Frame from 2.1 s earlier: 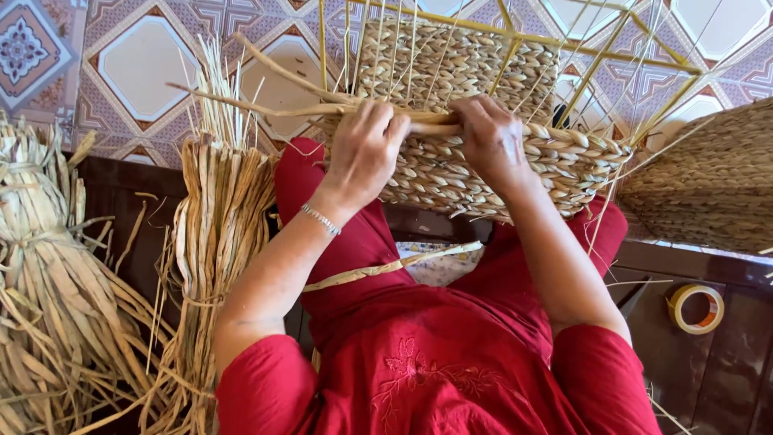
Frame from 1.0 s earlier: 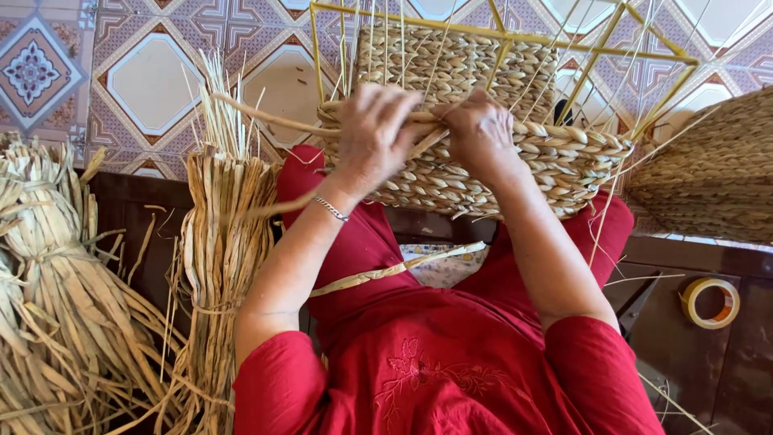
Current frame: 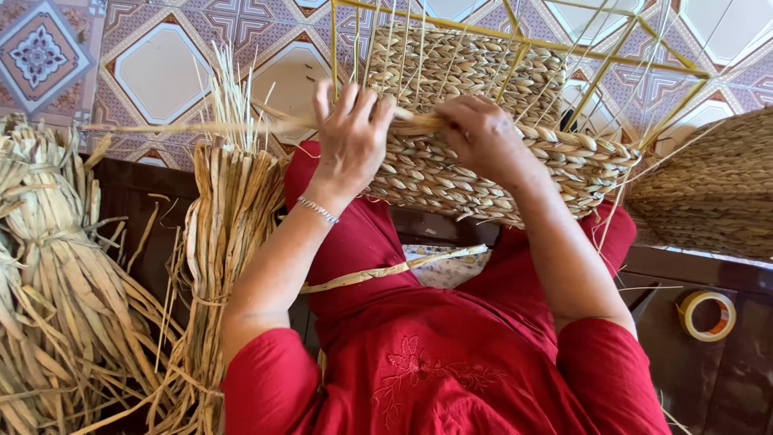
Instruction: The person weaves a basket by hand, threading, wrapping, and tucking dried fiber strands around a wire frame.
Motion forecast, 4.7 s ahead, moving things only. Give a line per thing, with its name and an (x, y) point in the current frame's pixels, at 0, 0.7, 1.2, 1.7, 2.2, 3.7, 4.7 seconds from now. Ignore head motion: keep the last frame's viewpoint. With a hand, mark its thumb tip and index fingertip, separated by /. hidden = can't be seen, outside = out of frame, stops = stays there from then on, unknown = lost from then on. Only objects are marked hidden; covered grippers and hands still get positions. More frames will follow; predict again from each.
bunch of thick dried weaving strands: (326, 122) (412, 101) (387, 131) (354, 106) (343, 98) (396, 130) (374, 131)
pale flat dried fiber strand: (396, 268) (396, 268) (396, 268) (396, 268) (396, 268) (396, 268) (292, 152)
left hand: (384, 103)/(389, 96) (417, 98)/(418, 102) (361, 109)/(365, 104) (405, 152)/(409, 118) (408, 106)/(411, 93) (393, 108)/(387, 99) (364, 125)/(378, 110)
right hand: (445, 124)/(439, 111) (453, 108)/(452, 100) (437, 112)/(441, 116) (435, 103)/(434, 97) (437, 109)/(434, 102) (432, 94)/(431, 84) (427, 104)/(430, 105)

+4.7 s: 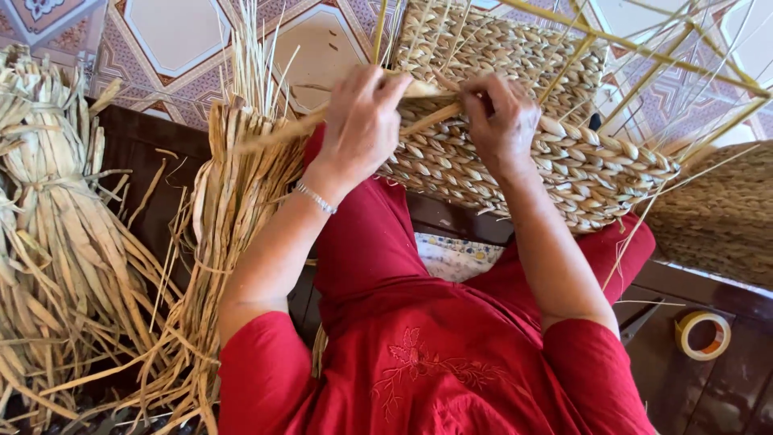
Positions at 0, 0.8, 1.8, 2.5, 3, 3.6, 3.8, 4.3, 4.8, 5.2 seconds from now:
partly woven basket on yellow wire frame: (537, 135) (533, 131) (526, 135) (531, 136) (533, 134) (522, 130) (530, 130) (537, 128) (528, 131) (530, 128)
bunch of thick dried weaving strands: (405, 106) (354, 71) (383, 88) (384, 95) (386, 98) (336, 68) (364, 57) (385, 60) (369, 91) (364, 84)
left hand: (396, 98)/(414, 84) (454, 91)/(446, 86) (420, 83)/(430, 65) (399, 78)/(405, 56) (397, 77)/(385, 70) (388, 54)/(384, 48) (412, 86)/(412, 80) (401, 49)/(416, 63) (370, 68)/(362, 49) (385, 85)/(363, 71)
right hand: (464, 86)/(468, 87) (464, 82)/(469, 79) (450, 91)/(451, 86) (441, 95)/(439, 92) (450, 73)/(465, 68) (422, 96)/(422, 83) (437, 83)/(435, 76) (445, 79)/(440, 70) (426, 73)/(425, 78) (433, 62)/(455, 55)

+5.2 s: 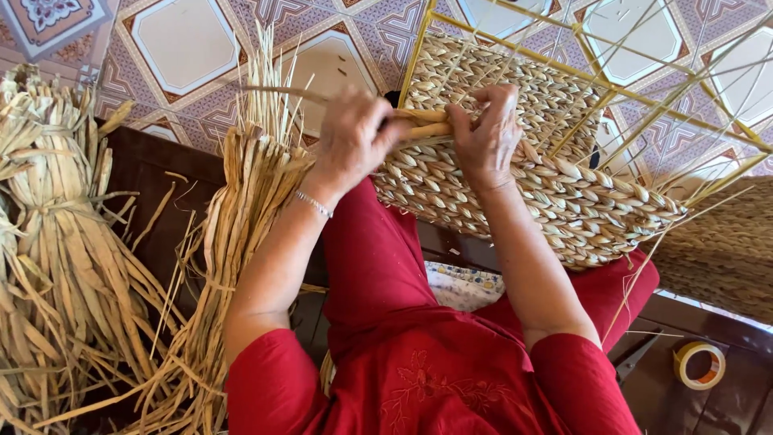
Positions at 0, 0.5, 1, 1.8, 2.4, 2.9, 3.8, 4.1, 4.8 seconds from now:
partly woven basket on yellow wire frame: (550, 172) (546, 168) (546, 170) (552, 174) (545, 170) (547, 174) (533, 169) stops
bunch of thick dried weaving strands: (386, 121) (362, 121) (362, 118) (381, 115) (378, 121) (375, 119) (373, 81) (345, 109) (348, 112)
left hand: (406, 122)/(385, 108) (389, 114)/(399, 110) (407, 120)/(405, 107) (410, 134)/(411, 136) (396, 131)/(395, 133) (375, 130)/(375, 123) (402, 101)/(404, 100) (404, 125)/(398, 105) (371, 138)/(364, 123)
right hand: (456, 104)/(478, 98) (450, 121)/(439, 105) (446, 132)/(450, 124) (447, 118)/(444, 115) (444, 109)/(446, 118) (437, 109)/(432, 105) (434, 111)/(434, 108) (419, 108)/(416, 106) (412, 97)/(413, 90)

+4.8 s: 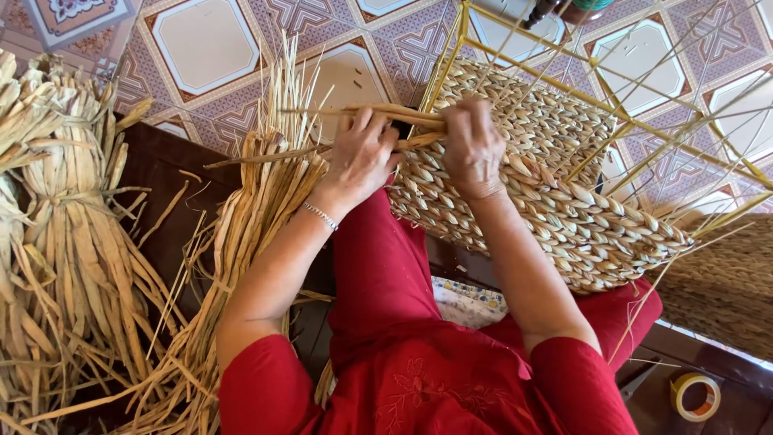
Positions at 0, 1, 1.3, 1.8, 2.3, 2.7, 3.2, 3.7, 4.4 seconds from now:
partly woven basket on yellow wire frame: (562, 193) (556, 194) (549, 197) (571, 209) (564, 199) (568, 203) (556, 192) (516, 181) (486, 130)
bunch of thick dried weaving strands: (380, 123) (412, 120) (392, 133) (400, 132) (387, 113) (406, 123) (387, 155) (341, 156) (327, 134)
left hand: (399, 150)/(394, 135) (433, 88)/(449, 56) (387, 80)/(396, 92) (366, 89)/(382, 101) (343, 88)/(374, 102) (416, 92)/(426, 102) (379, 141)/(402, 144) (354, 140)/(373, 136) (300, 91)/(309, 95)
right hand: (447, 114)/(449, 108) (420, 117)/(435, 112) (431, 159)/(433, 134) (678, 268)/(669, 264) (667, 271)/(676, 264) (660, 269)/(668, 260) (674, 232)/(674, 230) (629, 225)/(631, 222) (648, 318)/(651, 316)

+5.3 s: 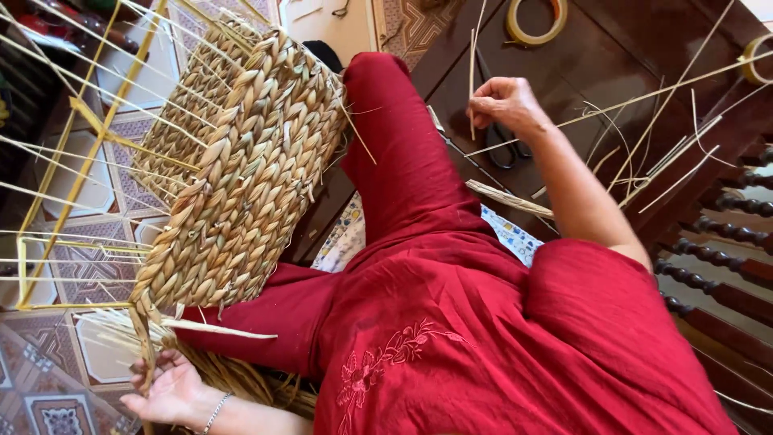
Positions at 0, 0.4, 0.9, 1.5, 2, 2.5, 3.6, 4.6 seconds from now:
partly woven basket on yellow wire frame: (211, 175) (210, 180) (230, 198) (244, 213) (232, 199) (226, 205) (198, 180) (142, 256)
bunch of thick dried weaving strands: (147, 353) (142, 350) (158, 357) (157, 375) (140, 377) (139, 381) (140, 338) (110, 400)
short thin fiber strip: (472, 75) (535, 155) (573, 134) (573, 134) (573, 134) (573, 134) hidden hidden
long thin fiber strip: (662, 106) (662, 106) (662, 106) (634, 191) (602, 187) (597, 177) (420, 115) (172, 411)
left hand: (114, 401)/(131, 377) (111, 362)/(134, 342) (124, 293)/(154, 280) (145, 283)/(171, 273) (136, 282)/(163, 275) (135, 292)/(162, 285) (102, 400)/(127, 376) outside
right hand: (474, 100)/(475, 102) (506, 154)/(504, 156) (650, 178)/(649, 182) (616, 156)/(619, 152) (577, 192)/(577, 192) (563, 183)/(568, 187) (472, 96)/(470, 94) (273, 254)/(257, 256)

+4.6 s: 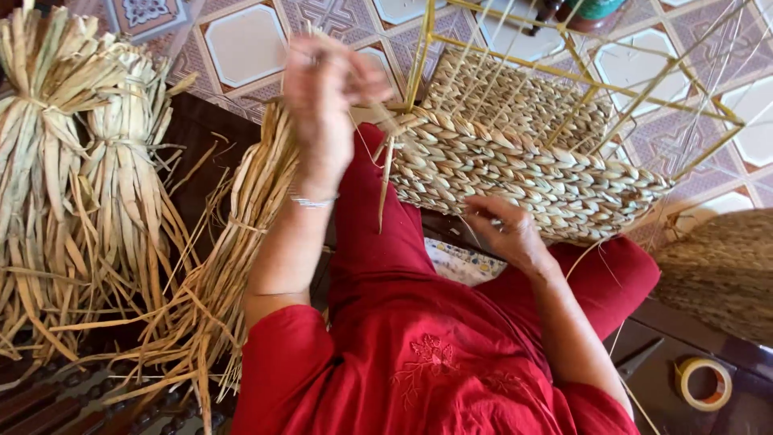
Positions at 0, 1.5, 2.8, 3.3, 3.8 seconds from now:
long thin fiber strip: (471, 230) (510, 181) (500, 185) (434, 238) (443, 310)
left hand: (334, 52)/(344, 47) (514, 183)/(518, 173) (488, 173)/(493, 158) (479, 289)/(493, 288) (484, 353)/(494, 341)
right hand: (474, 219)/(470, 205) (535, 188)/(529, 182) (538, 182)/(530, 180) (590, 252)/(574, 261) (682, 300)/(671, 308)

